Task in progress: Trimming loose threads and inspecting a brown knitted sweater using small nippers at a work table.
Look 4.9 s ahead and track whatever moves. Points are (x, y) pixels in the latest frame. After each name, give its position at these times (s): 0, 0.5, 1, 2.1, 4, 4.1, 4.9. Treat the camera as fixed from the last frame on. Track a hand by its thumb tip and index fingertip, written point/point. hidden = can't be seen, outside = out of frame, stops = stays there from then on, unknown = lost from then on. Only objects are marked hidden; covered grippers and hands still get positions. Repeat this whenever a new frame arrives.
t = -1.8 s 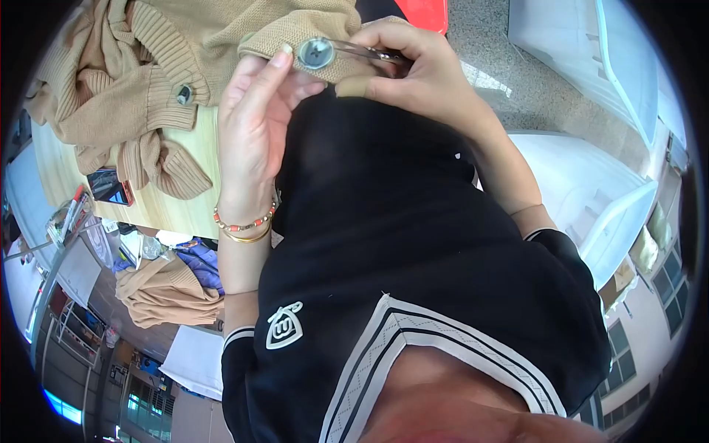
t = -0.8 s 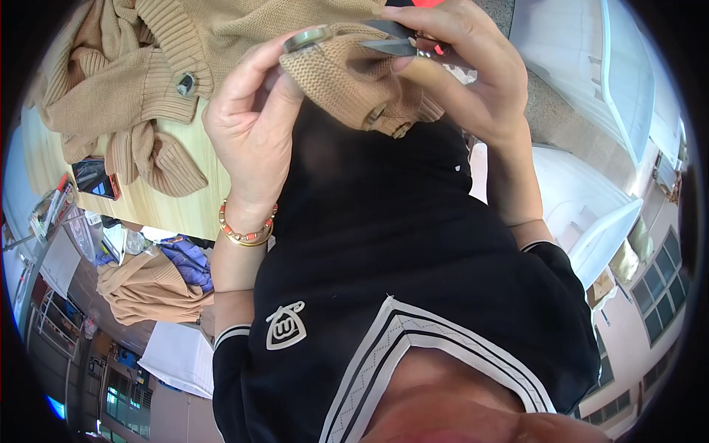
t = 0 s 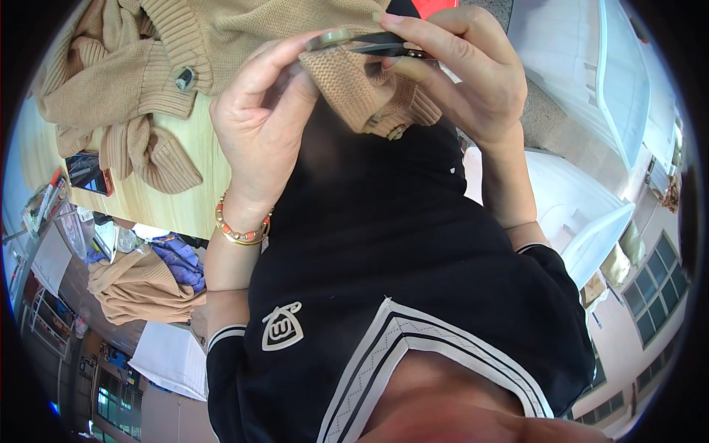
small metal thread nippers: (390, 47) (383, 50) (379, 49) hidden (395, 20) (395, 20) (381, 19)
brown knitted buttoned sweater: (327, 55) (331, 59) (328, 58) (326, 70) (334, 31) (334, 31) (332, 36)
left hand: (313, 69)/(317, 32) (318, 70)/(321, 37) (313, 71)/(316, 40) (332, 124)/(328, 98) (315, 29)/outside stops
right hand: (393, 66)/(388, 13) (394, 65)/(383, 20) (386, 67)/(377, 16) (385, 38)/(384, 11) (405, 46)/outside (405, 45)/outside (396, 37)/outside

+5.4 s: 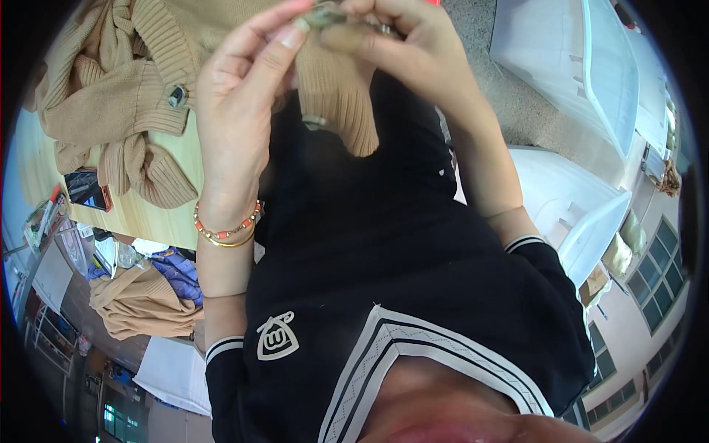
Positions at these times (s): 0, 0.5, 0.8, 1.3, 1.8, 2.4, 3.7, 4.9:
small metal thread nippers: (379, 27) (413, 20) (434, 18) (429, 31) (424, 26) (409, 35) (395, 34) (372, 48)
brown knitted buttoned sweater: (316, 61) (311, 55) (320, 37) (320, 13) (322, 20) (318, 20) (313, 28) (280, 37)
left hand: (287, 33)/(296, 5) (278, 84)/(286, 40) (289, 79)/(280, 11) (318, 48)/outside (330, 47)/outside (328, 45)/outside (330, 54)/(326, 3) (298, 63)/(289, 16)
right hand: (330, 37)/(330, 10) outside (369, 16)/outside (370, 29)/(358, 7) (371, 19)/(354, 2) (400, 56)/(401, 5) (393, 47)/(393, 9) (335, 78)/(329, 45)

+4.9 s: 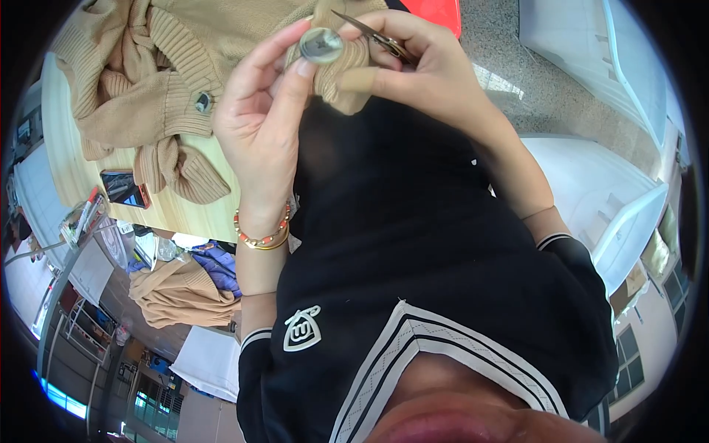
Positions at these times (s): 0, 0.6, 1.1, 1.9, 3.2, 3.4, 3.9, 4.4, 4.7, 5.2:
small metal thread nippers: (382, 40) (384, 34) (385, 46) (370, 56) (414, 42) (484, 17) (479, 29) (473, 42) (471, 44) (580, 48)
brown knitted buttoned sweater: (290, 39) (280, 30) (288, 40) (292, 73) (240, 10) (363, 14) (407, 26) (422, 31) (447, 30) (430, 31)
left hand: (309, 62)/(294, 18) (245, 50)/(246, 54) (282, 64)/(283, 38) (277, 62)/(275, 38) outside outside outside outside outside outside
right hand: (350, 72)/(341, 41) (344, 65)/(344, 48) (353, 70)/(339, 53) (377, 74)/(350, 21) (367, 57)/(384, 24) (449, 11)/(444, 20) (473, 34)/(470, 35) (464, 60)/(481, 16) (467, 56)/(480, 19) (548, 32)/(543, 28)

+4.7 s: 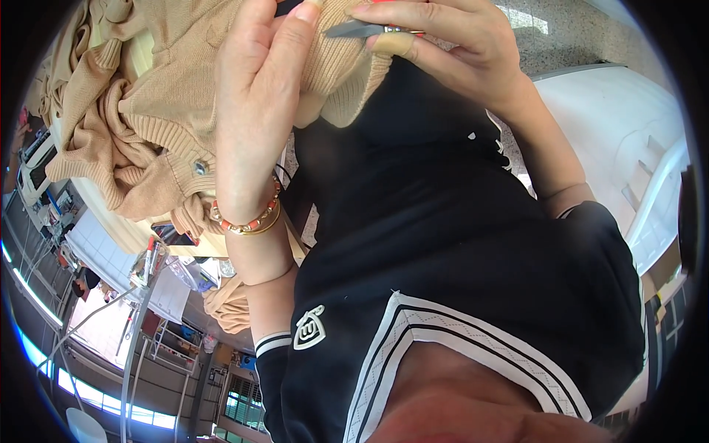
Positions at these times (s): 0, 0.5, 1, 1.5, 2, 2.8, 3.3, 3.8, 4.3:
small metal thread nippers: (379, 30) outside hidden outside outside (370, 34) (369, 33) (366, 34) (367, 44)
brown knitted buttoned sweater: (305, 61) (321, 47) (334, 45) (329, 62) (321, 77) (288, 70) (288, 69) (289, 72) (281, 109)
left hand: outside outside (272, 64)/(301, 39) (283, 83)/(298, 54) (272, 101)/(267, 69) (266, 112)/(254, 97) (269, 129)/(262, 115) (267, 129)/(264, 121) (226, 139)/(234, 114)
right hand: (387, 43)/outside outside outside outside outside (377, 40)/(360, 14) (373, 47)/(356, 23) (373, 49)/(353, 26) (362, 61)/(332, 26)

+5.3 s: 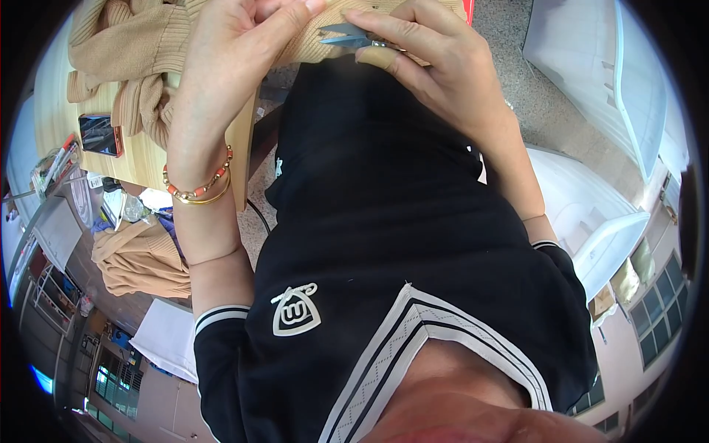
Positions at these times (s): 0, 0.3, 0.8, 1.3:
small metal thread nippers: (363, 39) (379, 30) outside outside
brown knitted buttoned sweater: (310, 31) (322, 25) outside outside
right hand: (369, 59)/(358, 12) (379, 47)/(379, 10) outside outside

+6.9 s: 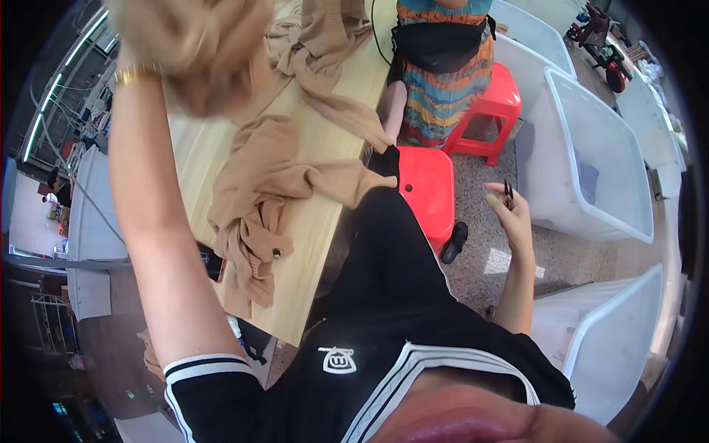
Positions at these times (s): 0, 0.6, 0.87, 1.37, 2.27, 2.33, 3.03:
small metal thread nippers: (508, 196) (471, 207) (442, 205) (386, 225) (388, 241) (385, 240) (413, 221)
brown knitted buttoned sweater: (264, 194) (264, 194) (264, 194) (264, 194) (264, 194) (253, 233) (290, 215)
left hand: outside (226, 187)/(208, 186) (238, 217)/(234, 224) (293, 270)/(283, 257) (274, 242)/(282, 244) (272, 239)/(277, 241) (343, 212)/(348, 203)
right hand: (486, 203)/(486, 192) (457, 210)/(446, 211) (428, 210)/(418, 210) (371, 236)/(365, 231) (372, 254)/(368, 253) (372, 253)/(367, 252) (390, 234)/(385, 218)

